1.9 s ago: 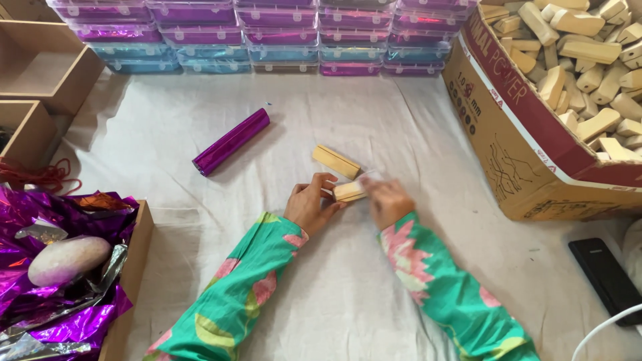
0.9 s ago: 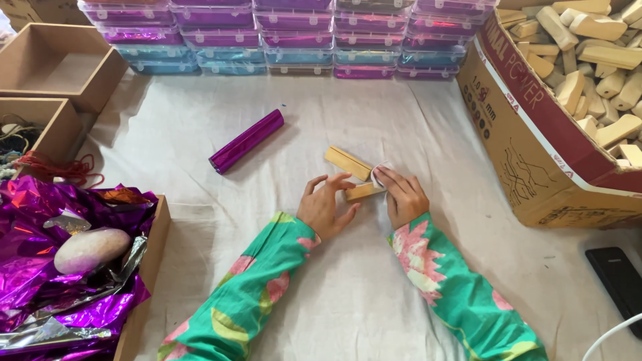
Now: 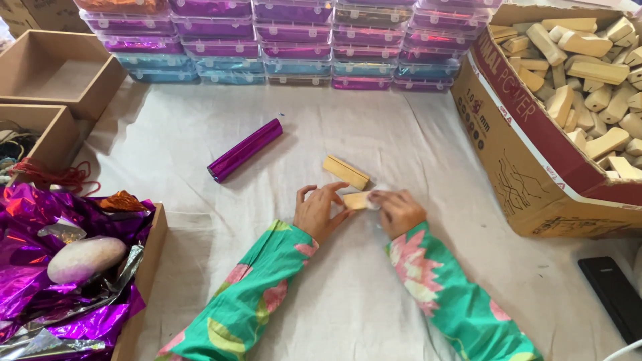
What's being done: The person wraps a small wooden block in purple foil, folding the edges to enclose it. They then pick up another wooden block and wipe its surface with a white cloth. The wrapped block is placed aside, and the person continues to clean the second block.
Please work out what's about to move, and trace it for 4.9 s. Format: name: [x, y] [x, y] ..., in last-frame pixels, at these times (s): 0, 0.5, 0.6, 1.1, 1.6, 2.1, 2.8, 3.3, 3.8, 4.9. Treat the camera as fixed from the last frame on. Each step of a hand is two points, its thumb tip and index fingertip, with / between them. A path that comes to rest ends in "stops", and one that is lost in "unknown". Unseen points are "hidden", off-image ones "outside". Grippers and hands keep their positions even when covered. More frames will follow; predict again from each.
small slotted wooden block: [360, 201] [363, 198] [367, 196] [362, 200] [362, 198] [358, 201] [358, 197] [376, 197] [375, 195] [349, 200]
small white cloth: [377, 196] [391, 183] [367, 192] [379, 189] [383, 183] [378, 190] [377, 184] [352, 207] [348, 205] [361, 196]
left hand: [350, 211]/[348, 186] [352, 213]/[344, 191] [350, 214]/[346, 190] [350, 203]/[349, 198] [357, 217]/[348, 200] [352, 216]/[350, 194] [347, 211]/[348, 197] [351, 221]/[353, 193] [347, 219]/[349, 188] [338, 209]/[346, 190]
right hand: [382, 206]/[370, 197] [386, 199]/[377, 193] [374, 209]/[365, 203] [391, 199]/[377, 186] [388, 199]/[377, 189] [383, 204]/[371, 192] [390, 196]/[380, 183] [367, 217]/[356, 208] [358, 221]/[347, 206] [377, 207]/[359, 190]

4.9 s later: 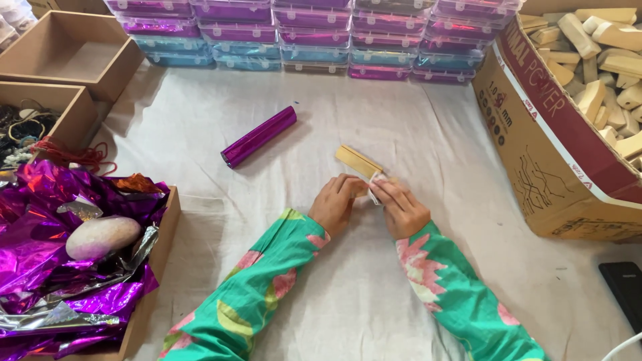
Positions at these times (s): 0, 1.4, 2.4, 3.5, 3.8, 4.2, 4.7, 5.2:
small slotted wooden block: [364, 191] [369, 199] [469, 181] [458, 179] stops
small slotted wooden block: [358, 161] [358, 161] [358, 161] [386, 190] [384, 187] [390, 183] [390, 184] [385, 187]
small white cloth: [376, 188] [378, 193] [421, 178] [366, 191] [368, 195] [372, 194] stops
left hand: [352, 200]/[361, 181] [364, 209]/[359, 191] [355, 196]/[356, 188] [365, 206]/[361, 180] stops
right hand: [392, 198]/[375, 181] [395, 197]/[382, 185] [430, 183]/[422, 173] [381, 206]/[364, 191] [385, 204]/[372, 193] [386, 199]/[376, 190] [385, 203]/[369, 190] [385, 200]/[370, 191]

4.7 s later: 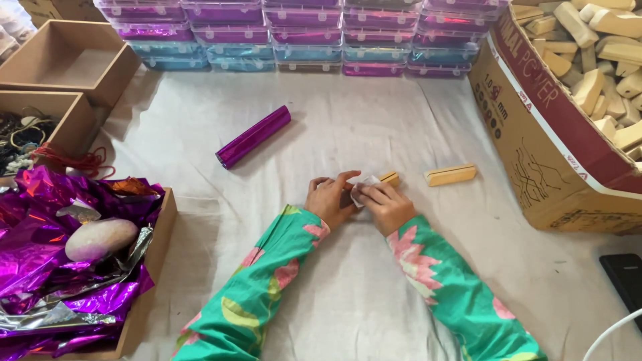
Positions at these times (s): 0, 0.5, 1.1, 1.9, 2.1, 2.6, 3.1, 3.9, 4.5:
small slotted wooden block: [382, 183] [377, 185] [371, 189] [367, 191] [368, 191] [382, 182] [379, 183] [381, 182] [367, 191]
small white cloth: [363, 190] [365, 188] [389, 179] [378, 183] [379, 184] [364, 190] [365, 187] [365, 190] [381, 179]
right hand: [378, 201]/[362, 188] [378, 198]/[363, 189] [393, 190]/[381, 179] [387, 194]/[372, 183] [389, 192]/[377, 183] [381, 199]/[367, 190] [377, 197]/[364, 189] [380, 198]/[366, 188] [384, 193]/[371, 184]

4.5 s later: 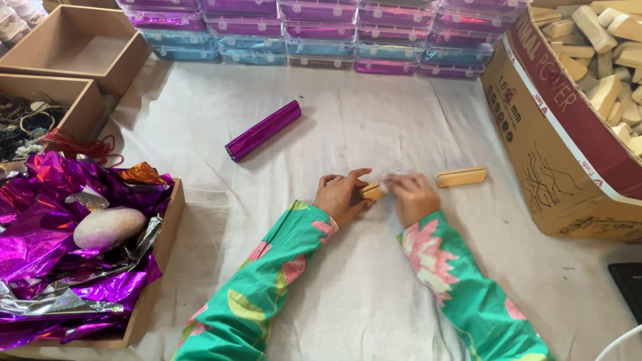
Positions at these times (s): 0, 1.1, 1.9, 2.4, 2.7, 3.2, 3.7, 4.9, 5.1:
small slotted wooden block: [376, 190] [381, 181] [378, 185] [380, 187] [380, 192] [389, 192] [382, 184] stops
small white cloth: [391, 178] [389, 184] [397, 179] [397, 180] [390, 179] [408, 170] [395, 180] [386, 180] [398, 178]
left hand: [369, 206]/[367, 170] [369, 200]/[367, 183] [368, 203]/[367, 177] [369, 202]/[367, 180] [369, 200]/[366, 178] [372, 207]/[371, 192] [372, 203]/[365, 177] stops
right hand: [394, 192]/[381, 183] [401, 195]/[386, 181] [402, 190]/[391, 180] [405, 187]/[393, 176] [399, 193]/[385, 180] [416, 182]/[403, 168] [405, 190]/[391, 177] [393, 196]/[378, 184] [404, 191]/[391, 178]

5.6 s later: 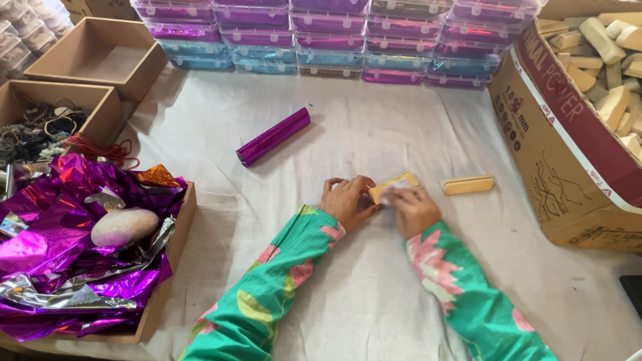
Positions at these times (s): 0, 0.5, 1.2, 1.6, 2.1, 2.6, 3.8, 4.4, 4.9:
small white cloth: [395, 189] [387, 191] [407, 181] [384, 195] [388, 188] [391, 187] [410, 180] [402, 184] [408, 178]
right hand: [404, 202]/[392, 190] [397, 203]/[384, 194] [412, 195]/[398, 182] [393, 207]/[381, 196] [394, 207]/[381, 194] [403, 200]/[388, 185] [418, 192]/[406, 175] [410, 193]/[399, 179] [414, 194]/[402, 180]

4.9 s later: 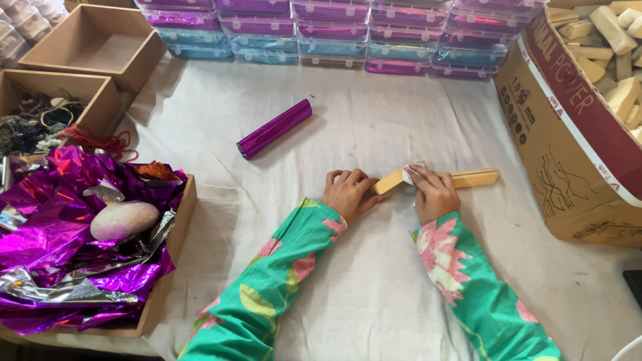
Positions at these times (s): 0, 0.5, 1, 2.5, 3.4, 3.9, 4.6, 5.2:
small slotted wooden block: [473, 178] [473, 178] hidden [389, 186] stops
small white cloth: [412, 171] [412, 172] [459, 166] [432, 139] stops
left hand: [380, 199]/[376, 182] [378, 199]/[376, 182] [375, 192]/[372, 177] [362, 180]/[370, 172] [373, 193]/[375, 170] [370, 194]/[379, 170] [373, 190]/[371, 157] [368, 188]/[360, 156]
right hand: [418, 188]/[405, 174] [423, 183]/[410, 167] [459, 173]/[478, 145] [407, 194]/[402, 180] [402, 192]/[414, 159] [400, 196]/[405, 170] [400, 191]/[406, 171] [402, 192]/[407, 165]

